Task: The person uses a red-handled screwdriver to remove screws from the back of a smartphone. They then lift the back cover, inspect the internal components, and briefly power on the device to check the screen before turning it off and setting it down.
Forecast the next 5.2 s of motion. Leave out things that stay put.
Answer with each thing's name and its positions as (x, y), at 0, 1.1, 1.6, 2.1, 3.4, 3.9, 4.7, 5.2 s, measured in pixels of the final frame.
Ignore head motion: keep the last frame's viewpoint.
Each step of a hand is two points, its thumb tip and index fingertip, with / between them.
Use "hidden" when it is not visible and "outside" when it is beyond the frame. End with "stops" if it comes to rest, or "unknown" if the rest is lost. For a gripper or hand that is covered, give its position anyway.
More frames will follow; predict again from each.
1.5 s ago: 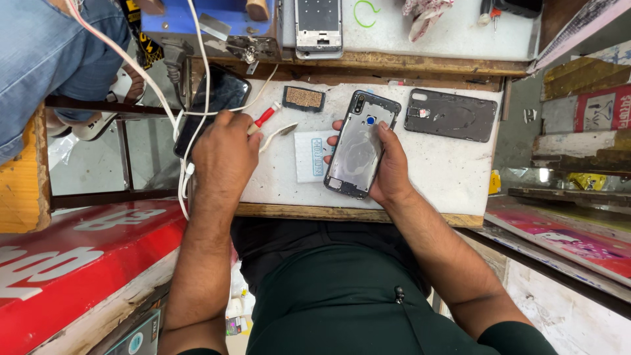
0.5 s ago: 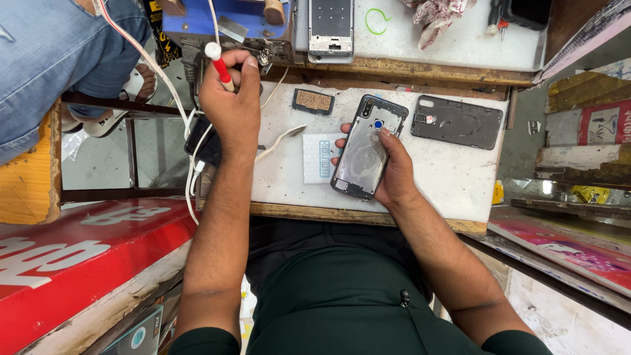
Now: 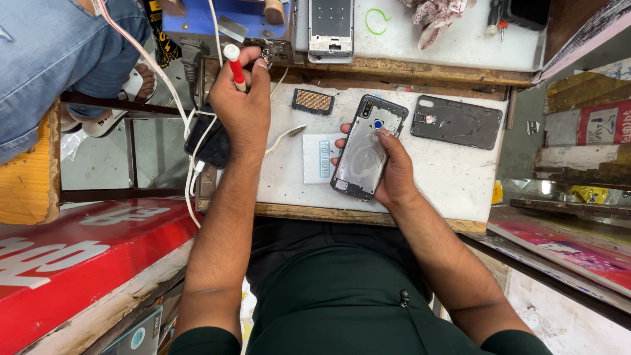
red-handled screwdriver: (238, 74) (245, 72) (247, 69) (243, 71) (248, 63) (273, 147) (277, 140) (284, 134)
left hand: (262, 62)/(259, 53) (256, 53)/(246, 39) (256, 53)/(248, 34) (260, 47)/(253, 34) (262, 42)/(255, 39) (282, 160)/(279, 140) (295, 141)/(265, 123) (306, 137)/(257, 107)
right hand: (382, 130)/(356, 120) (383, 131)/(355, 122) (383, 132)/(355, 123) (383, 131)/(354, 122) (384, 132)/(356, 123) (379, 137)/(351, 130) (400, 125)/(355, 121) (401, 126)/(350, 126)

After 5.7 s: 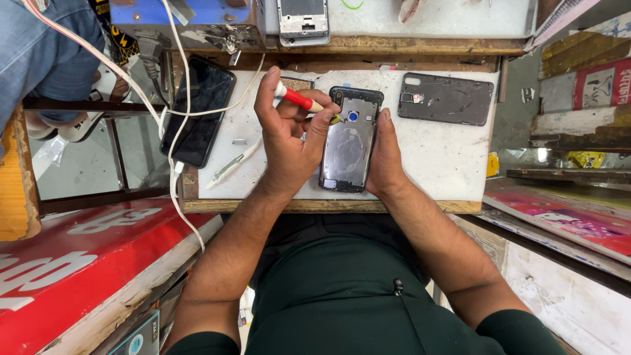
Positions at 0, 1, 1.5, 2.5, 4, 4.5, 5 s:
red-handled screwdriver: (306, 103) (313, 106) (321, 113) hidden hidden hidden (346, 111)
left hand: (328, 111)/(281, 72) (336, 113)/(292, 77) (341, 118)/(308, 90) (353, 135)/(360, 113) (349, 129)/(354, 117) (352, 125)/(370, 103) (353, 118)/(364, 85)

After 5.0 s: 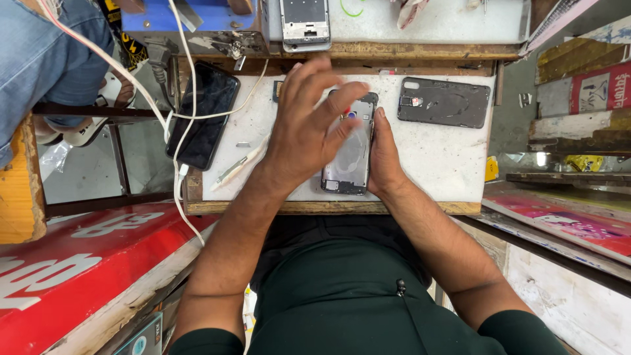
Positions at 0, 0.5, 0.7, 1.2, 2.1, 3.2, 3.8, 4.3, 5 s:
red-handled screwdriver: (347, 114) (347, 114) (347, 113) (348, 113) (349, 114) (210, 87) (176, 60) (164, 68) (204, 61)
smartphone with its back cover off: (349, 142) (348, 142) (349, 142) (348, 142) (347, 143) (358, 138) (331, 131) (338, 135) (371, 136)
left hand: (353, 121)/(365, 89) (352, 116)/(365, 92) (354, 121)/(364, 93) (355, 122)/(366, 95) (358, 120)/(364, 90) (222, 91)/(176, 67) (186, 64)/(173, 42) (177, 74)/(165, 51) (225, 50)/(217, 40)
right hand: (382, 110)/(345, 107) (380, 109)/(343, 108) (380, 109)/(342, 108) (379, 108)/(341, 108) (376, 106)/(338, 110) (396, 113)/(347, 105) (351, 123)/(344, 98) (356, 121)/(352, 98) (402, 100)/(363, 79)

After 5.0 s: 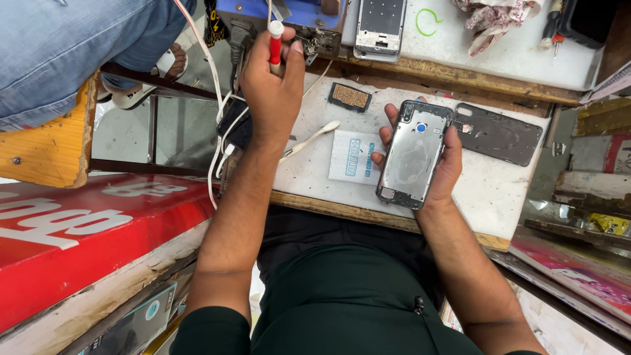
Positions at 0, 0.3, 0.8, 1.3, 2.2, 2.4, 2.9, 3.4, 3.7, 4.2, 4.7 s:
red-handled screwdriver: (275, 53) (281, 54) (282, 55) (275, 47) (293, 48) (279, 49) (291, 54) (276, 62) (294, 64) (312, 72) (329, 117)
left hand: (297, 46)/(292, 36) (300, 46)/(294, 30) (306, 42)/(295, 30) (294, 31)/(286, 18) (299, 33)/(300, 21) (294, 31)/(290, 20) (302, 27)/(298, 18) (299, 35)/(289, 28) (312, 31)/(299, 26) (310, 34)/(304, 24) (329, 111)/(329, 102)
right hand: (455, 126)/(418, 98) (451, 126)/(417, 98) (447, 127)/(414, 99) (447, 128)/(414, 99) (446, 128)/(413, 100) (446, 129)/(413, 100) (445, 129)/(412, 101) (441, 129)/(409, 101) (443, 128)/(409, 100) (446, 130)/(413, 102) (448, 130)/(415, 101)

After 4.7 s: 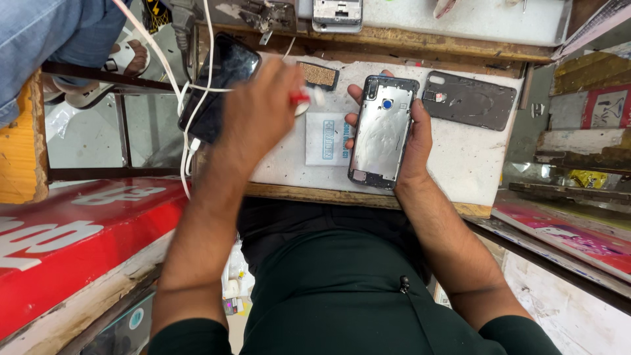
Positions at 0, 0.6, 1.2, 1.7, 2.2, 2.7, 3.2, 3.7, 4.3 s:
red-handled screwdriver: (297, 99) (273, 120) (285, 113) (319, 94) (319, 107) (323, 112) (324, 112) (370, 132) hidden
smartphone with its back cover off: (383, 132) (381, 131) (375, 132) (373, 137) (366, 143) (364, 143) (361, 142) (354, 139) (357, 132)
left hand: (296, 93)/(294, 83) (291, 124)/(275, 105) (300, 116)/(268, 81) (333, 99)/(295, 55) (331, 115)/(294, 73) (337, 119)/(304, 83) (338, 119)/(312, 85) (364, 142)/(400, 133) (359, 122)/(393, 112)
right hand: (419, 100)/(385, 73) (416, 99)/(385, 71) (410, 101)/(376, 75) (383, 125)/(372, 82) (360, 136)/(356, 113) (359, 134)/(356, 113) (357, 131)/(353, 113) (358, 117)/(350, 100) (358, 113)/(348, 94)

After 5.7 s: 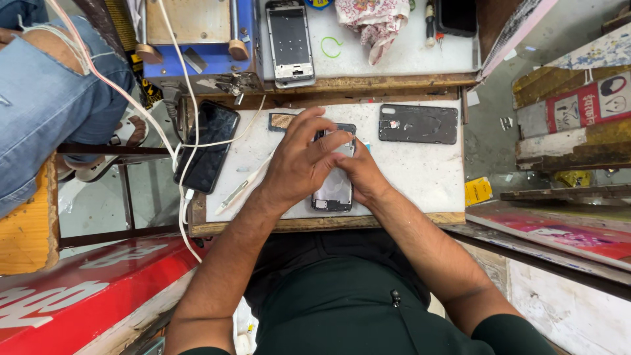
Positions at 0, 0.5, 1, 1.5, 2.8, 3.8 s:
red-handled screwdriver: hidden (312, 145) (226, 133) (181, 91) (253, 109) (244, 160)
smartphone with its back cover off: (333, 168) (334, 168) (337, 170) (343, 169) stops
left hand: (337, 157)/(345, 137) (323, 151)/(308, 127) (241, 137)/(190, 116) (198, 92)/(190, 77) (252, 83)/(244, 79) (261, 166)/(268, 166)
right hand: (330, 155)/(325, 140) (329, 162)/(326, 141) (332, 162)/(321, 138) (360, 132)/(326, 135) stops

